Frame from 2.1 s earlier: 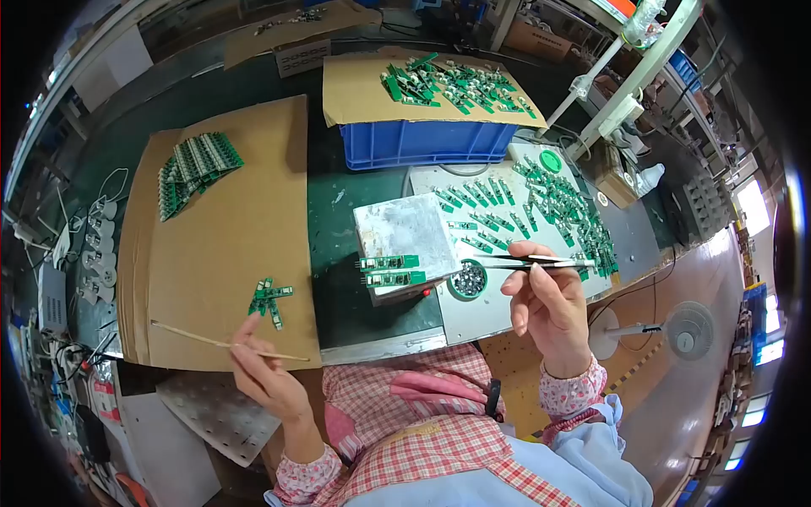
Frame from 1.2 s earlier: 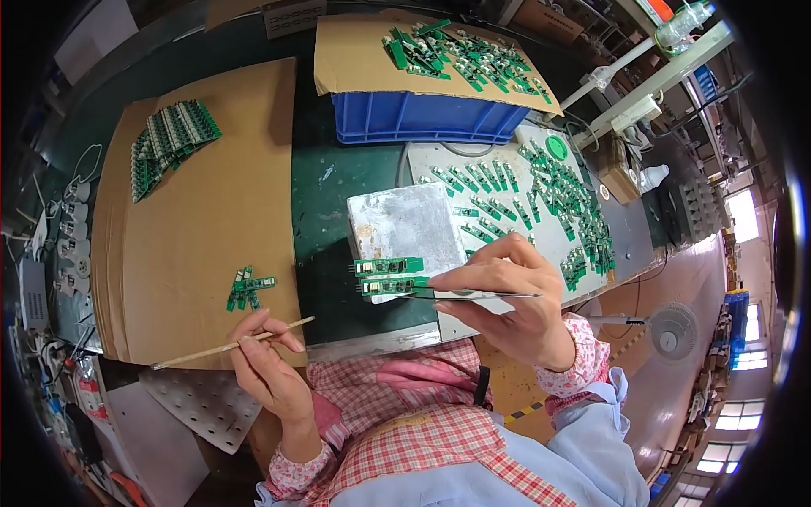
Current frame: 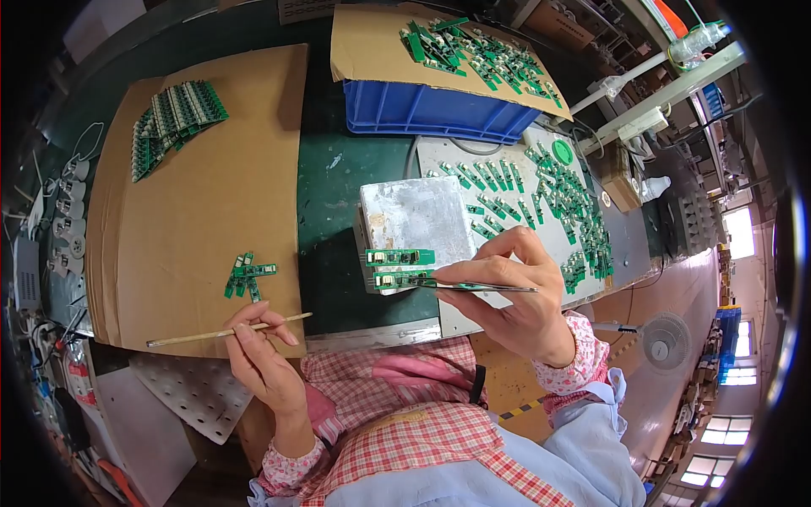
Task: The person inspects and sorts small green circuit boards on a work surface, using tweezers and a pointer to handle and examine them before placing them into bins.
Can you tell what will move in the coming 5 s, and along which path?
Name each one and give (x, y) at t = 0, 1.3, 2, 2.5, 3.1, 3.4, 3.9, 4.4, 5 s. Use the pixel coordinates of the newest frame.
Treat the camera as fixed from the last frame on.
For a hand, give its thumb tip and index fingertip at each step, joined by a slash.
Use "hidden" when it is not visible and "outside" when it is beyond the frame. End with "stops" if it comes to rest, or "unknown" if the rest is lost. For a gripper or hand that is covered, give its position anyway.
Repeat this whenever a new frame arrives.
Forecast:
black metal tweezers: (471, 286) (496, 326) (470, 316) (468, 314) (498, 337) (555, 335) (557, 326) (567, 341) (461, 278)
thin wooden stick: (229, 332) (292, 319) (287, 314) (287, 314) (256, 317) (272, 315) (286, 324) (273, 321) (233, 323)
small green circuit board: (404, 280) (404, 280) (404, 280) (405, 283) (447, 298) (544, 285) (566, 284) stops
left hand: (235, 328)/(259, 302) (259, 320)/(285, 297) (247, 316)/(273, 295) (248, 316)/(274, 295) (258, 315)/(283, 293) (274, 311)/(293, 290) (286, 320)/(302, 295) (277, 320)/(300, 301) (237, 320)/(264, 300)
right hand: (450, 295)/(449, 274) (506, 338)/(496, 328) (483, 327)/(475, 320) (480, 324)/(471, 318) (506, 343)/(497, 336) (558, 337)/(551, 332) (563, 323)/(555, 320) (571, 339)/(565, 335) (478, 286)/(477, 266)

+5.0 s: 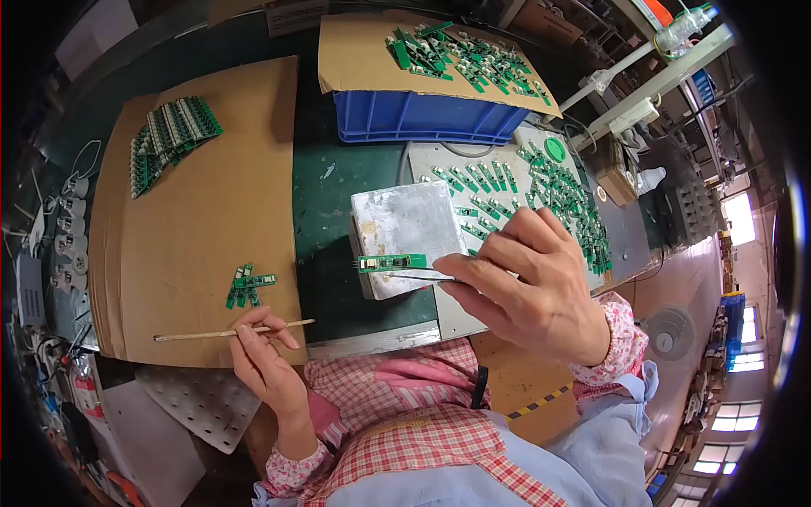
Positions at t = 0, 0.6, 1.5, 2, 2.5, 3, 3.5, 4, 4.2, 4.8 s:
black metal tweezers: (450, 280) (449, 264) (448, 267) (538, 273) (440, 230) (450, 248) (460, 256) (512, 303) (490, 309) (469, 304)
thin wooden stick: (234, 332) (231, 323) (233, 323) (238, 321) (233, 350) (233, 351) (234, 357) (232, 354) (244, 349) (234, 353)
small green circuit board: (392, 262) (392, 263) (392, 263) (392, 263) (392, 263) (394, 270) (393, 276) stops
left hand: (237, 329)/(264, 309) (235, 319)/(260, 300) (236, 319)/(262, 301) (241, 320)/(265, 301) (236, 347)/(260, 325) (235, 349)/(258, 326) (237, 356)/(261, 334) (238, 352)/(262, 329) (244, 349)/(269, 325) (234, 353)/(258, 330)
right hand: (467, 287)/(464, 268) (456, 279)/(444, 255) (457, 281)/(446, 257) (543, 279)/(546, 268) (458, 237)/(447, 219) (468, 256)/(459, 243) (474, 264)/(465, 249) (514, 310)/(506, 299) (497, 319)/(485, 315) (481, 309)/(469, 310)

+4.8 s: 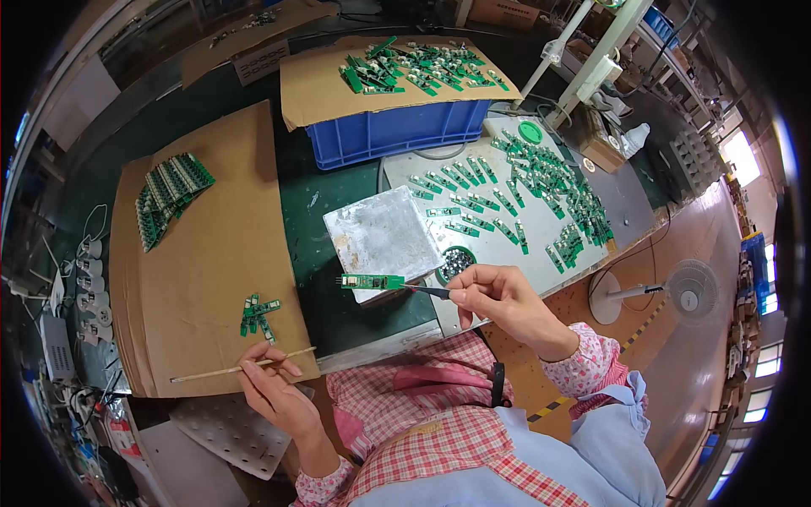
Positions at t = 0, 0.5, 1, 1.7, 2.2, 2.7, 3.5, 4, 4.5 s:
black metal tweezers: (446, 294) (523, 289) (533, 283) (536, 284) (540, 304) (448, 346) (425, 402) (435, 388) (452, 349)
thin wooden stick: (243, 368) (256, 360) (260, 367) (228, 370) (256, 288) (259, 289) (312, 373) (304, 369) (286, 314)
small green circuit board: (373, 281) (467, 253) (504, 248) stops
small green circuit board: (266, 307) (266, 307) (266, 307) (266, 307) (266, 307) (268, 314) (368, 386) (384, 379) (367, 340)
left hand: (243, 367)/(263, 346) (254, 358)/(271, 338) (258, 362)/(274, 342) (221, 358)/(234, 350) (265, 311)/(255, 302) (268, 318)/(260, 312) (357, 385)/(350, 383) (348, 388)/(346, 384) (328, 347)/(327, 347)
right hand: (457, 297)/(449, 301) (529, 293)/(517, 293) (539, 283)/(531, 285) (543, 281)/(535, 286) (545, 301)/(539, 306) (453, 349)/(446, 346) (398, 405)/(392, 388) (407, 392)/(405, 386) (423, 357)/(424, 352)

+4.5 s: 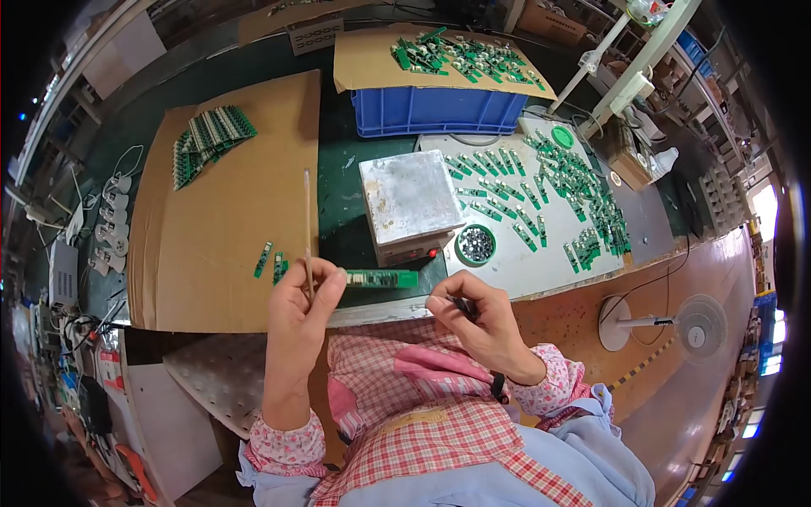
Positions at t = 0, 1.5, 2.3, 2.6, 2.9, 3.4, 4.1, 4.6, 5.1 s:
black metal tweezers: (461, 305) (452, 328) (354, 355) (352, 373) (404, 358) (434, 349) (452, 335) (454, 329) (450, 323)
thin wooden stick: (308, 237) (242, 240) (289, 300) (279, 330) (280, 322) (319, 311) (321, 177) (336, 180) (291, 181)
small green circuit board: (380, 278) (393, 229) stops
small green circuit board: (262, 259) (262, 255) (324, 298) (312, 330) (349, 338) (374, 340) (378, 206) (390, 212) (392, 212)
left hand: (342, 276)/(340, 278) (259, 270)/(249, 266) (318, 328)/(320, 312) (309, 356)/(317, 343) (312, 355)/(311, 345) (337, 351)/(335, 344) (347, 205)/(341, 211) (359, 204)/(353, 211) (301, 196)/(312, 218)
right hand: (432, 308)/(433, 305) (432, 335)/(426, 331) (328, 358)/(325, 331) (336, 359)/(326, 355) (376, 352)/(377, 347) (402, 344)/(401, 340) (432, 339)/(423, 327) (433, 334)/(423, 321) (433, 333)/(426, 318)

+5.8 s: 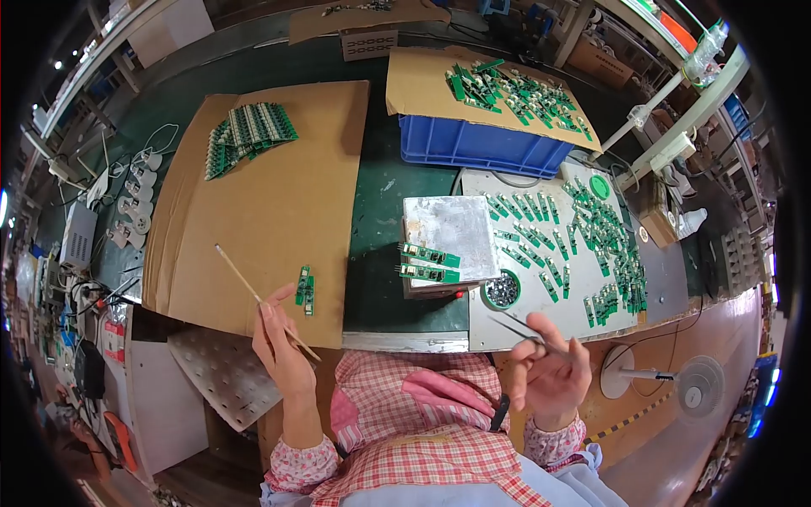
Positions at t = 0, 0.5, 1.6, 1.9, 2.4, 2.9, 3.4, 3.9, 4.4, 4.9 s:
black metal tweezers: (530, 336) (570, 296) (487, 274) (491, 270) (485, 280) stops
thin wooden stick: (265, 305) (270, 318) (274, 282) (290, 268) (291, 265) (291, 266) (304, 243) (282, 248) (288, 251) (289, 251)
left hand: (262, 305)/(286, 289) (275, 317)/(295, 291) (290, 297)/(285, 298) (308, 292)/(295, 288) (314, 288)/(299, 287) (313, 288)/(300, 286) (321, 269)/(309, 264) (301, 262)/(296, 260) stops
right hand: (577, 339)/(529, 316) (583, 295)/(554, 283) (456, 281)/(456, 257) (461, 280)/(464, 255) (452, 284)/(451, 264) stops

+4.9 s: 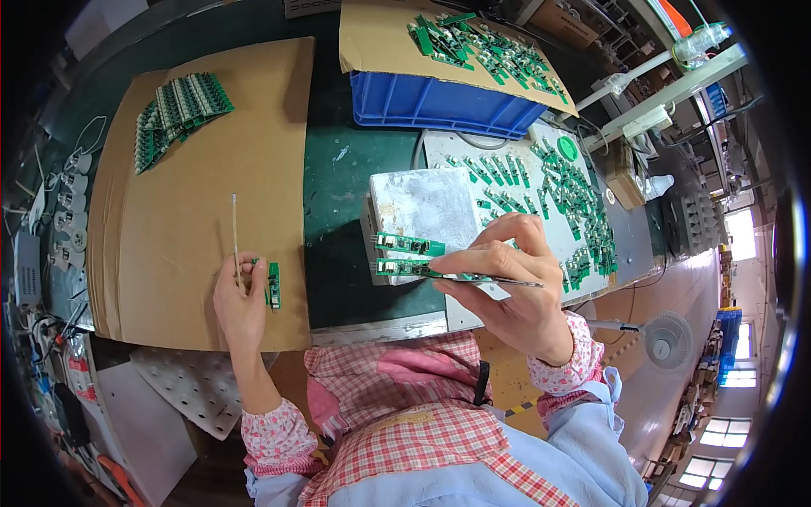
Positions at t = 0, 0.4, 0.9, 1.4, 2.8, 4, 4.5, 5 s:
black metal tweezers: (482, 278) (479, 276) (479, 278) (481, 277) (508, 318) (484, 274) (504, 301) (479, 298)
right hand: (444, 286)/(443, 265) (443, 284)/(442, 263) (443, 285)/(442, 266) (444, 285)/(442, 266) (501, 319)/(509, 306) (505, 289)/(508, 276) (507, 309)/(503, 297) (489, 303)/(477, 304)

